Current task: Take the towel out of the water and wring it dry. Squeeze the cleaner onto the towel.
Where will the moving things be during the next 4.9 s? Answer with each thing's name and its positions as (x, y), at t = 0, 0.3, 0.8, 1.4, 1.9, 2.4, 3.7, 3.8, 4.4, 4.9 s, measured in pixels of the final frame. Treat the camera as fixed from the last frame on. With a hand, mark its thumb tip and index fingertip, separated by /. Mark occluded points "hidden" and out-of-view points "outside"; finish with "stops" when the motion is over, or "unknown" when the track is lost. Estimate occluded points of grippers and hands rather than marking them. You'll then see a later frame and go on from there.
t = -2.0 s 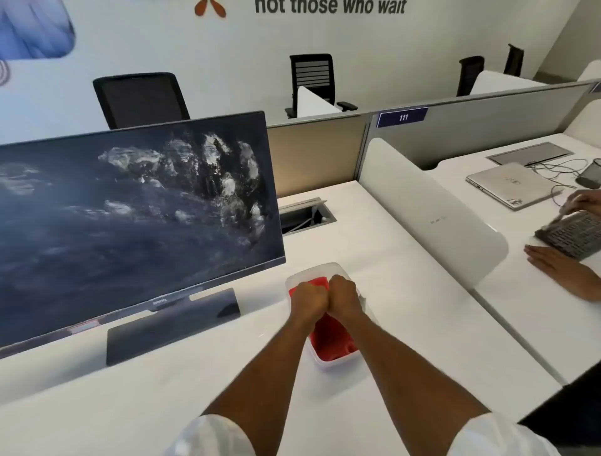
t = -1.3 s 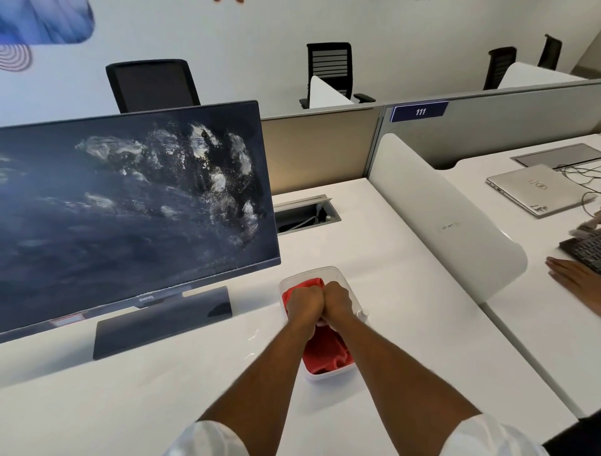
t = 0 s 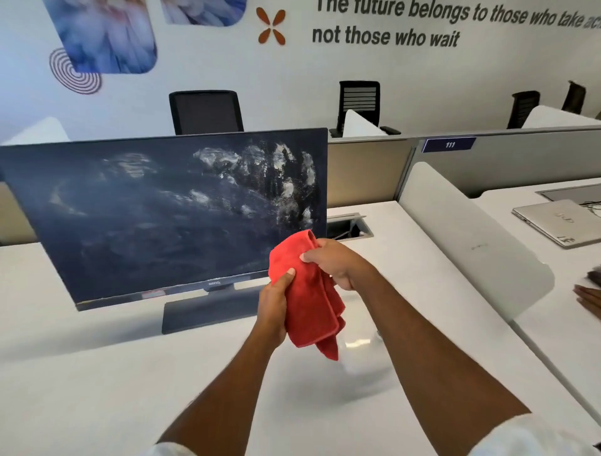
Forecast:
red towel: (307, 293) (266, 320) (255, 352) (258, 351) (260, 353) (256, 354) (259, 348) stops
small white spray bottle: (388, 321) (388, 321) (388, 321) (388, 321) (388, 321) (388, 321) (388, 321) (388, 321) (381, 303) (331, 267)
left hand: (295, 270)/(301, 277) (258, 297)/(259, 298) (244, 340)/(247, 339) (245, 337)/(241, 331) (256, 342)/(240, 332) (235, 329)/(230, 339) (375, 305)/(372, 290) (379, 311)/(377, 295) (390, 299)/(390, 297) (342, 264)/(336, 262)
right hand: (300, 258)/(299, 252) (265, 300)/(266, 278) (270, 334)/(266, 312) (266, 332)/(273, 311) (266, 334)/(272, 314) (265, 331)/(275, 310) (394, 297)/(405, 296) (394, 297)/(405, 301) (389, 282)/(392, 292) (333, 249)/(336, 244)

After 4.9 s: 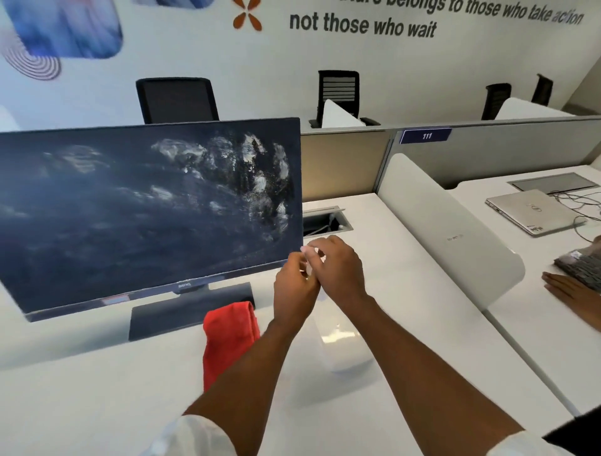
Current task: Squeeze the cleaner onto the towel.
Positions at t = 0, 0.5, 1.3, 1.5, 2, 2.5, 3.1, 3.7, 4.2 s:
red towel: (228, 338) (228, 338) (224, 362) (225, 362) (227, 363) (227, 364) (225, 368) (224, 366) (227, 363)
small white spray bottle: (306, 264) (232, 309) (242, 332) (239, 331) (240, 333) (242, 320) (232, 325) (230, 332) (246, 333)
left hand: (317, 261)/(311, 259) (231, 287)/(230, 287) (210, 337)/(205, 324) (217, 350)/(210, 324) (220, 361)/(204, 326) (220, 364)/(203, 323) (216, 363)/(205, 322) (218, 363)/(204, 322) (215, 368)/(205, 321)
right hand: (307, 245)/(311, 240) (228, 284)/(225, 267) (235, 332)/(235, 299) (230, 340)/(233, 304) (237, 345)/(236, 310) (234, 323)/(240, 298) (221, 330)/(226, 303) (220, 339)/(223, 310) (238, 342)/(238, 314)

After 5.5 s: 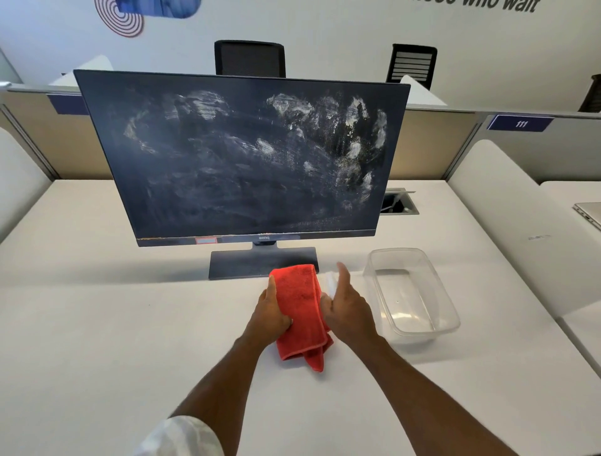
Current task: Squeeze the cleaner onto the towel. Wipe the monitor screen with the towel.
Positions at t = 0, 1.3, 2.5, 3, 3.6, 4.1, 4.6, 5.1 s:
red towel: (300, 315) (302, 314) (297, 314) (298, 292) (328, 242) (400, 122) (357, 122) (369, 124)
small white spray bottle: (330, 287) hidden (350, 285) stops
left hand: (287, 320)/(276, 276) (290, 312)/(272, 277) (286, 311)/(270, 276) (284, 280)/(275, 255) (318, 228)/(311, 206) (317, 108)/(319, 93) (330, 59)/(313, 93) (325, 61)/(316, 93)
right hand: (323, 292)/(337, 263) (329, 266)/(339, 254) (299, 298)/(306, 296) (301, 266)/(299, 266) (328, 228)/(324, 225) (379, 150)/(411, 122) (335, 145)/(358, 99) (350, 142)/(369, 101)

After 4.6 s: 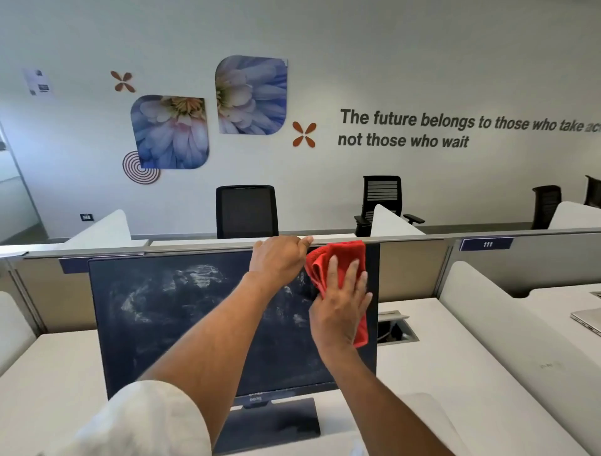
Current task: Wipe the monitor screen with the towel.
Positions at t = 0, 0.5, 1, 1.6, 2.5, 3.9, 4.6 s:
red towel: (338, 277) (350, 276) (334, 275) (367, 280) (367, 295) (371, 331) (364, 349)
left hand: (308, 235)/(296, 258) (304, 235)/(299, 258) (304, 236)/(303, 255) (303, 236)/(302, 252) (303, 239)/(302, 260) (304, 239)/(305, 254) (304, 240)/(308, 249)
right hand: (321, 298)/(336, 259) (335, 291)/(347, 257) (301, 284)/(311, 255) (345, 295)/(358, 263) (342, 309)/(359, 272) (338, 345)/(369, 315) (326, 362)/(361, 336)

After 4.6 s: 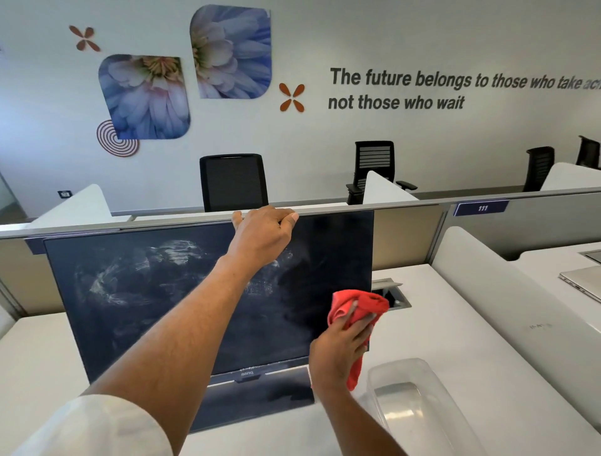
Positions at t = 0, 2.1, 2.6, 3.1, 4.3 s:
red towel: (357, 320) hidden hidden (332, 352) (335, 235)
left hand: (290, 209)/(295, 219) (291, 209)/(295, 216) (292, 209)/(295, 215) (289, 208)/(293, 218) (213, 208)/(212, 230)

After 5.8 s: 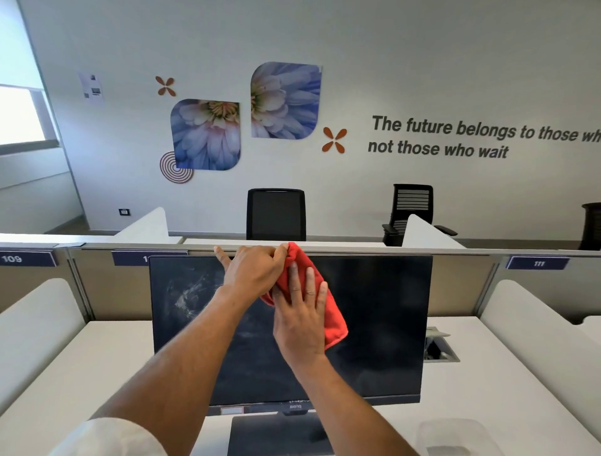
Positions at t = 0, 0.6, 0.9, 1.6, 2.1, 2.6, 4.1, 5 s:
red towel: (310, 293) (312, 307) (334, 326) (292, 351) (336, 365) (342, 376) (294, 419) (281, 403)
left hand: (283, 239)/(279, 268) (285, 240)/(281, 262) (287, 242)/(283, 256) (287, 245)/(281, 254) (282, 246)/(281, 254) (282, 246)/(282, 255) (278, 248)/(279, 267) (279, 249)/(279, 261)
right hand: (279, 307)/(275, 276) (284, 324)/(289, 289) (323, 351)/(317, 314) (281, 374)/(273, 337) (308, 388)/(325, 347) (321, 399)/(327, 372) outside/(284, 435) (250, 433)/(281, 393)

